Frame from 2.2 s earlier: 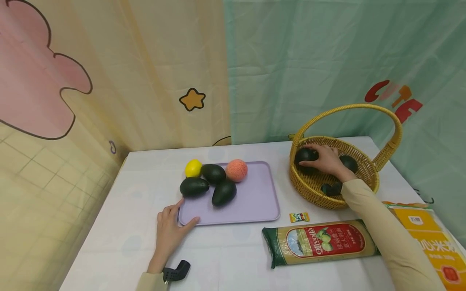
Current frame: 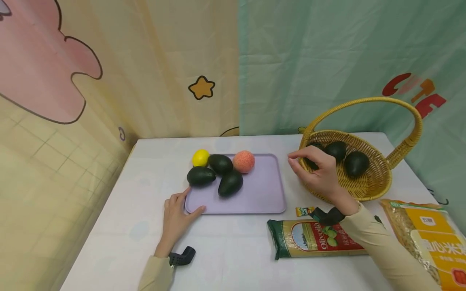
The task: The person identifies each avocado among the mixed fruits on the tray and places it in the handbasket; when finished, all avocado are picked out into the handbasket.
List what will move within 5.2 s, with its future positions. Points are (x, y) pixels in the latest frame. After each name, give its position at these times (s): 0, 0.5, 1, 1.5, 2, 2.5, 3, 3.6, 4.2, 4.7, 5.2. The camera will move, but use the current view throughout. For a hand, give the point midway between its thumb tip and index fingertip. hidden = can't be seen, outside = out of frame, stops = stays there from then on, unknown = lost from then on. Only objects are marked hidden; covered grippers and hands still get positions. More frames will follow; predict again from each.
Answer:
dark green avocado: (231, 184) (231, 184) (231, 184) (231, 184) (231, 184) (231, 184) (233, 185) (235, 189) (239, 192) (241, 189) (244, 183)
right hand: (290, 160) (252, 172) (239, 178) (234, 178) (231, 178) (227, 178) (227, 180) (230, 185) (234, 188) (236, 186) (241, 179)

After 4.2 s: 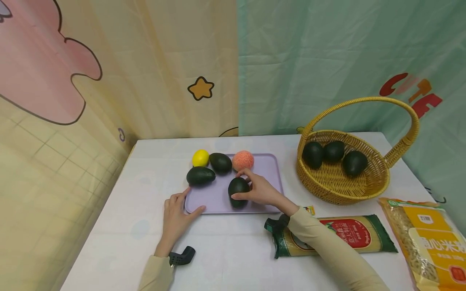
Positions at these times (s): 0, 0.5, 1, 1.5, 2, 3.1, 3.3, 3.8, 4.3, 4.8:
dark green avocado: (239, 192) (240, 189) (243, 182) (255, 173) (273, 165) (334, 153) (339, 151) (337, 153) (333, 161) (333, 164)
right hand: (233, 188) (236, 185) (241, 178) (254, 169) (274, 162) (336, 148) (340, 146) (336, 147) (329, 158) (328, 159)

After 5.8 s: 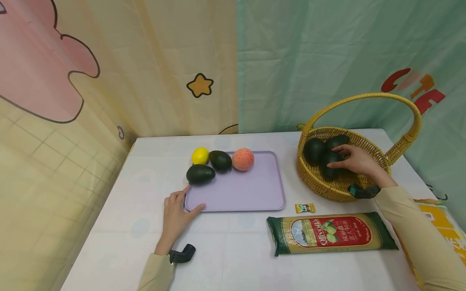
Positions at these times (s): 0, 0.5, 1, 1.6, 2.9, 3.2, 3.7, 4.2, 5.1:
right hand: (330, 158) (334, 155) (336, 147) (329, 146) (245, 156) (229, 157) (216, 156) (212, 160) (211, 161)

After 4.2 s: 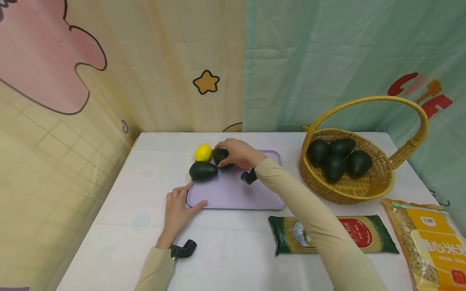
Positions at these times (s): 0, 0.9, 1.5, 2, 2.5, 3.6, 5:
dark green avocado: (223, 158) (222, 157) (221, 151) (221, 144) (231, 141) (301, 138) (356, 163)
right hand: (215, 158) (215, 159) (214, 151) (216, 143) (227, 140) (303, 137) (358, 159)

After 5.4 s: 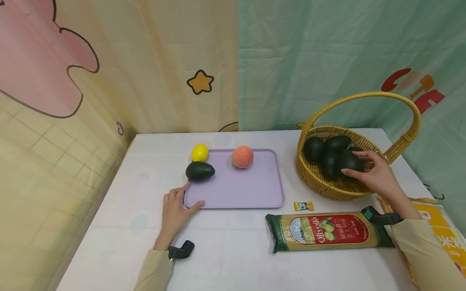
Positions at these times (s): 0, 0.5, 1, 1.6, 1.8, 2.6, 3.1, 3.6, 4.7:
dark green avocado: (349, 166) (352, 174) stops
right hand: (350, 163) (351, 170) (351, 171) (350, 171) (351, 169) (353, 154) (329, 160) (283, 170) (205, 168)

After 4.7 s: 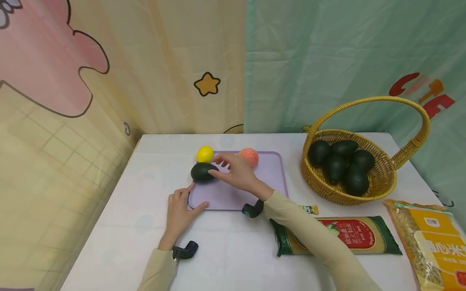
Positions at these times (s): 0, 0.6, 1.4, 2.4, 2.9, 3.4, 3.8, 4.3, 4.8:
dark green avocado: (205, 172) (204, 172) (205, 171) (207, 172) (209, 175) (212, 178) (216, 174) (226, 167) (253, 155)
right hand: (210, 168) (198, 171) (199, 172) (202, 173) (205, 176) (207, 179) (211, 175) (223, 166) (254, 152)

